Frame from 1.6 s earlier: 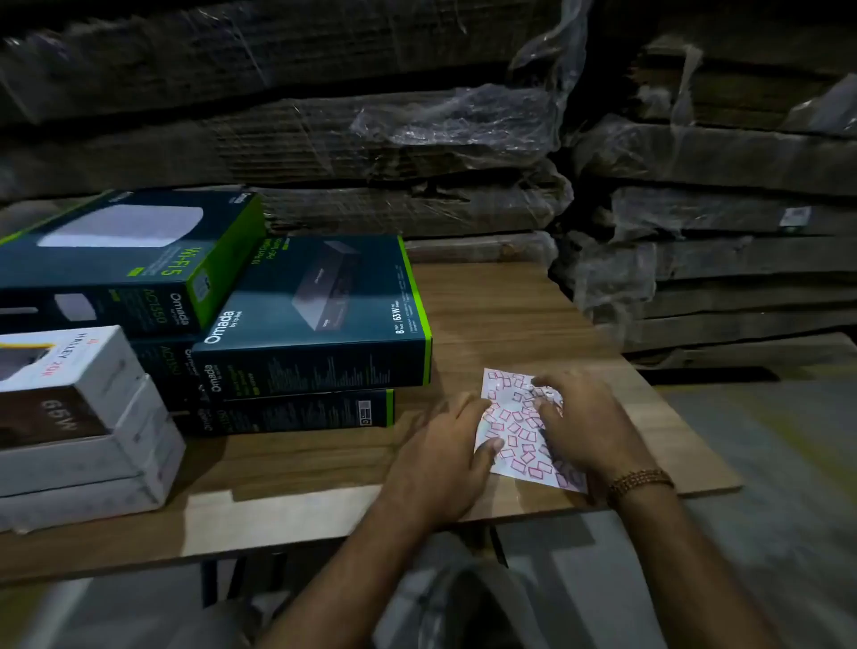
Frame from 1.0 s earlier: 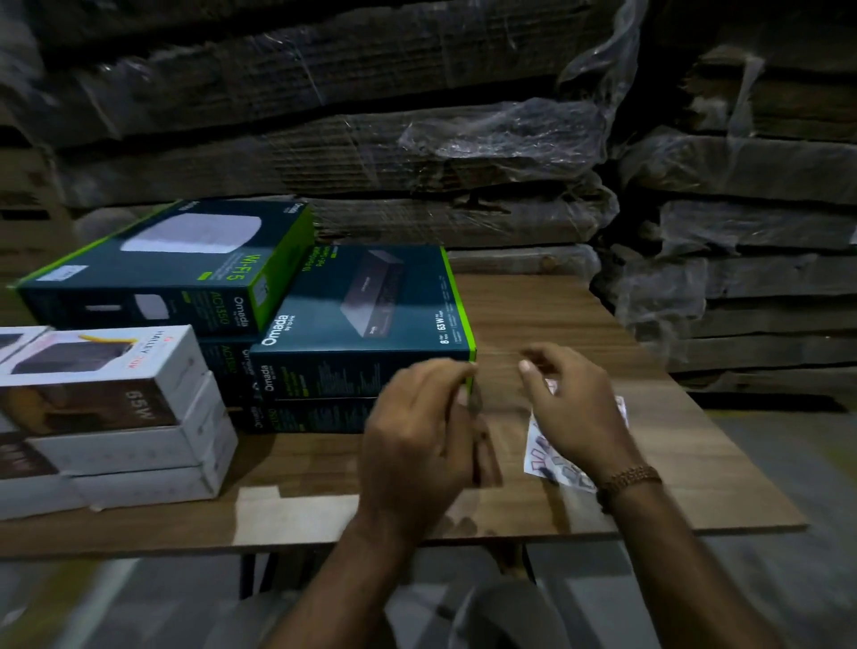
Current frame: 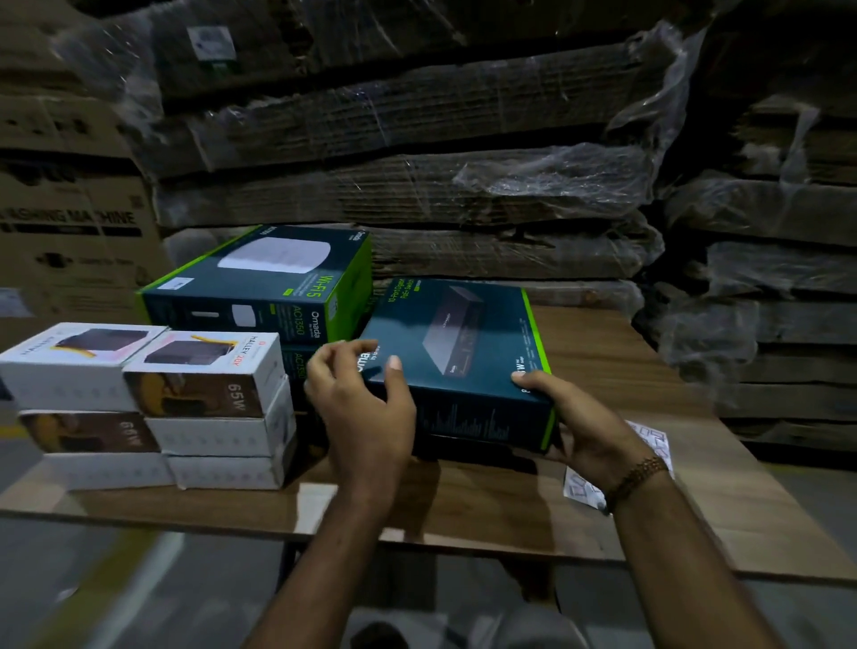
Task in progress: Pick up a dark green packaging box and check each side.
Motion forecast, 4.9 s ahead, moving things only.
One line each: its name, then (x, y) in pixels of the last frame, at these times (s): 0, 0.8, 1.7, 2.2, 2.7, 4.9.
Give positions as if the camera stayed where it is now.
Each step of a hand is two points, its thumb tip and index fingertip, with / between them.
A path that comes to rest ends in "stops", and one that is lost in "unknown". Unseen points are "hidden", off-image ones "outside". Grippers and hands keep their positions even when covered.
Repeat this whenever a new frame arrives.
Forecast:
dark green Omada switch box: (453, 356) (497, 385) (526, 330) (506, 357) (507, 372) hidden
left hand: (391, 361)/(375, 349) (384, 321)/(407, 342) (377, 234)/(395, 263) (388, 302)/(420, 325) (416, 383)/(431, 355) unknown
right hand: (508, 381)/(503, 386) (614, 361)/(562, 375) (652, 273)/(586, 319) (624, 338)/(577, 332) (599, 402)/(610, 357) unknown

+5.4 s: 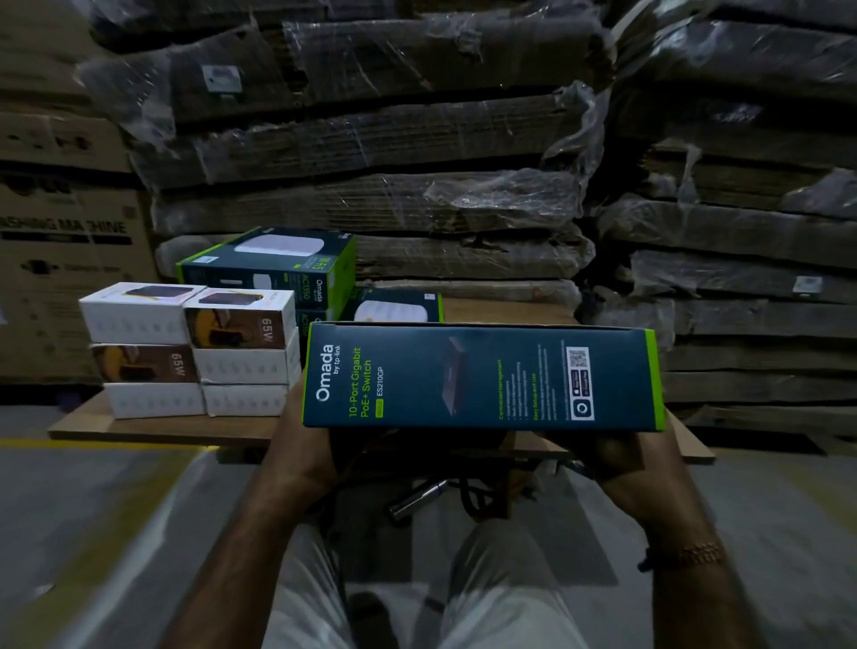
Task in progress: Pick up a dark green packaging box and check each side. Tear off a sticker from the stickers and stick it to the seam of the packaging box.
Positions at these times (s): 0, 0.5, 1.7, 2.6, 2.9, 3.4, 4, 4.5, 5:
dark green Omada switch box: hidden (481, 293) (521, 264) (552, 280) (513, 302) (439, 348) (400, 329) (405, 324) (405, 324)

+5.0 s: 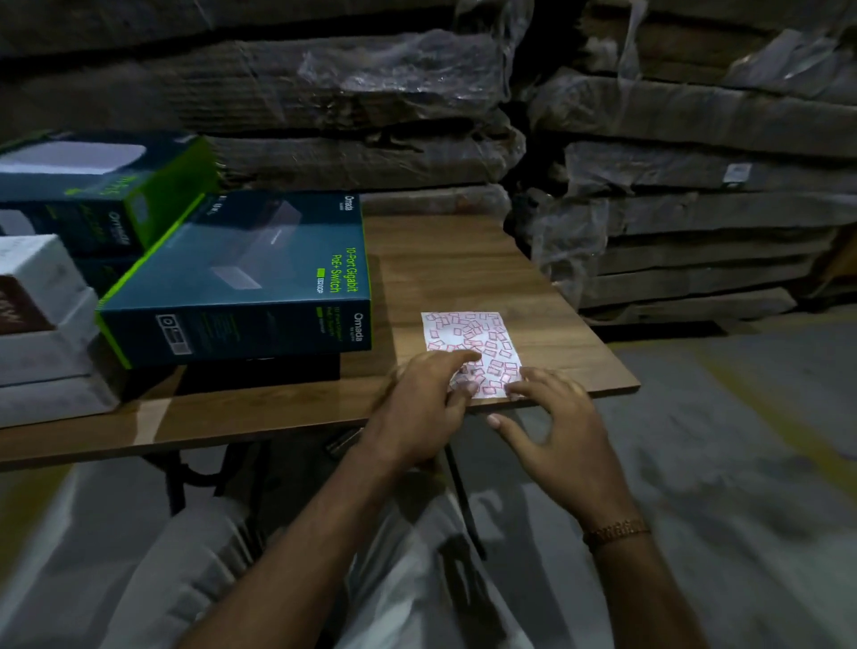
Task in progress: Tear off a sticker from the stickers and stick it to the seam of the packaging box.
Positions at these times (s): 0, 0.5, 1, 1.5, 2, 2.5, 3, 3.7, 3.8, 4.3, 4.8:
dark green Omada switch box: (248, 278) (248, 278) (248, 278) (248, 278) (248, 278) (248, 278) (248, 278) (248, 278) (248, 278) (258, 266) (257, 157)
red and white sticker sheet: (473, 352) (466, 329) (461, 311) (464, 314) (463, 320) (469, 325) (464, 323) (447, 351) stops
small red-bordered sticker: hidden hidden hidden hidden hidden (508, 383) (510, 342) (390, 314) (373, 317) (334, 329) (359, 156)
left hand: (471, 381)/(477, 356) (474, 396)/(469, 353) (480, 388)/(483, 361) (485, 389)/(488, 376) (484, 384)/(486, 380) (484, 387)/(487, 376) (466, 367)/(476, 339) (252, 331)/(262, 313) (190, 338)/(180, 309) (224, 350)/(119, 313) (206, 218)/(14, 69)
right hand: (492, 418)/(505, 388) (544, 392)/(526, 369) (517, 381)/(513, 375) (513, 375)/(510, 375) (508, 369)/(510, 369) (516, 372)/(515, 376) (511, 342)/(502, 348) (398, 308)/(394, 318) (382, 307)/(378, 318) (352, 319)/(339, 329) (374, 143)/(363, 161)

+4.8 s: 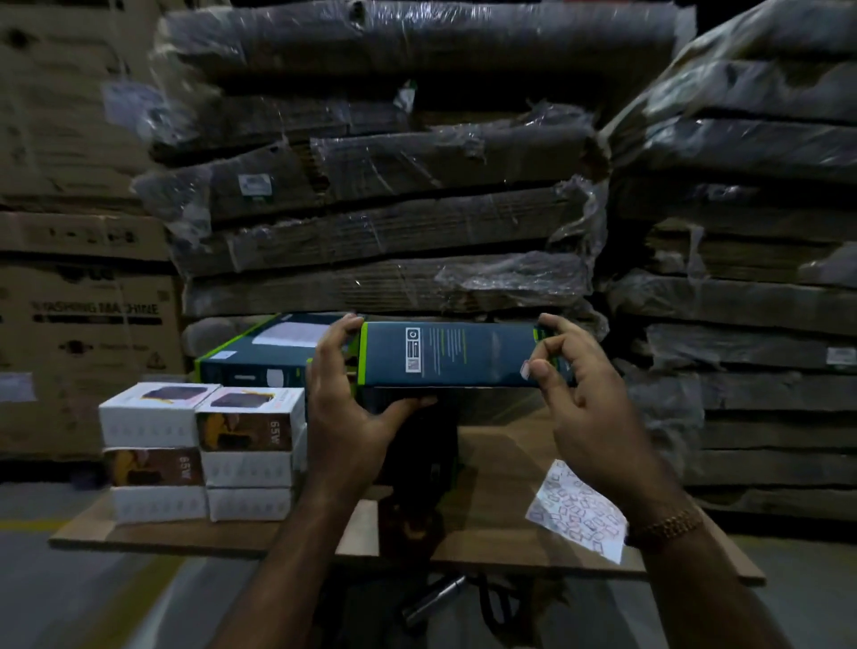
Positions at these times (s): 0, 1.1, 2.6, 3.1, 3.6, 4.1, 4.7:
dark green Omada switch box: (453, 359) (459, 419) stops
small red-bordered sticker: (526, 369) (497, 344) (473, 332) stops
left hand: (432, 396)/(364, 323) (430, 364)/(393, 312) (473, 325)/(459, 323) (473, 332)/(457, 320) stops
right hand: (534, 362)/(530, 374) (507, 333)/(503, 342) (481, 326)/(484, 326) (482, 326)/(484, 326) (489, 317)/(493, 304) (511, 345)/(485, 331) (499, 351)/(480, 324)

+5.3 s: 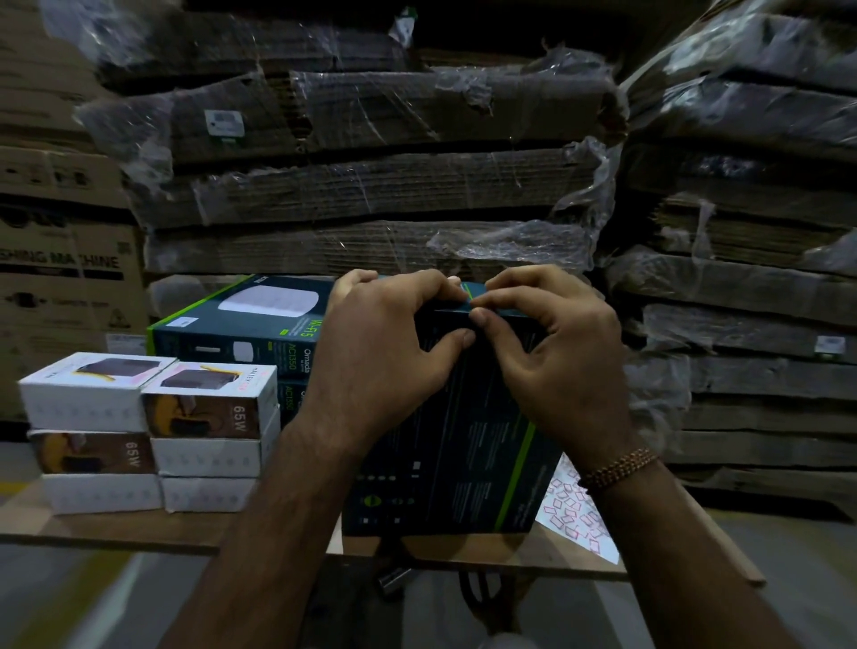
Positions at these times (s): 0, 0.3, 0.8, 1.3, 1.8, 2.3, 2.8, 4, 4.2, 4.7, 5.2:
left hand: (477, 329)/(464, 292) (473, 341)/(460, 289) (470, 347)/(458, 283) (465, 348)/(463, 293) (465, 347)/(444, 277) (463, 346)/(441, 279) (467, 350)/(442, 280) (467, 346)/(445, 272) (465, 344)/(444, 271) (456, 347)/(451, 285) (419, 309)/(375, 273)
right hand: (483, 310)/(483, 300) (477, 323)/(483, 299) (485, 320)/(495, 291) (517, 318)/(501, 302) (498, 287)/(483, 302) (477, 292)/(481, 268) (492, 286)/(478, 286) (482, 300)/(494, 270) (483, 312)/(492, 272) (486, 329)/(487, 287) (530, 312)/(551, 276)

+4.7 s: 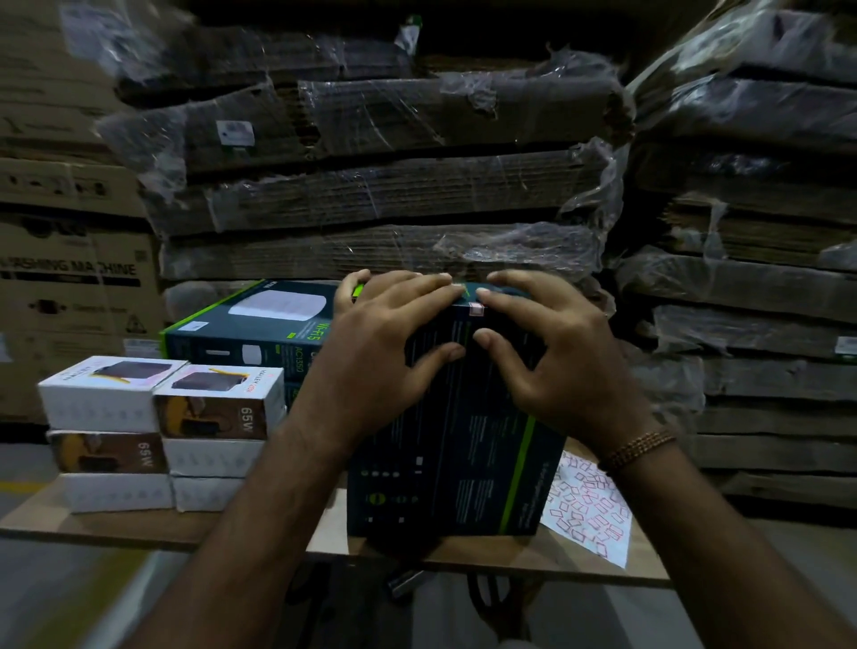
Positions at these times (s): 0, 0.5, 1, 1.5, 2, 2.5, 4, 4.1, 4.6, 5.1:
dark green Omada switch box: (458, 415) (468, 410) (471, 409) (470, 395) (481, 394) (478, 373) (527, 410) (511, 425) (468, 422) (460, 405)
small red-bordered sticker: (477, 310) (477, 310) (482, 304) (483, 270) (476, 260) hidden hidden hidden hidden hidden
left hand: (457, 348)/(451, 287) (419, 311)/(376, 276) (394, 360)/(349, 307) (396, 408)/(346, 346) (402, 371)/(403, 359) (395, 364)/(394, 370) (504, 329)/(464, 263) (480, 330)/(438, 273) (431, 326)/(407, 285) (449, 323)/(419, 281)
right hand: (487, 330)/(487, 289) (529, 312)/(552, 277) (541, 381)/(586, 320) (521, 439)/(541, 387) (550, 379)/(543, 367) (619, 345)/(593, 348) (562, 372)/(595, 256) (559, 379)/(585, 278) (493, 360)/(515, 293) (535, 337)/(583, 270)

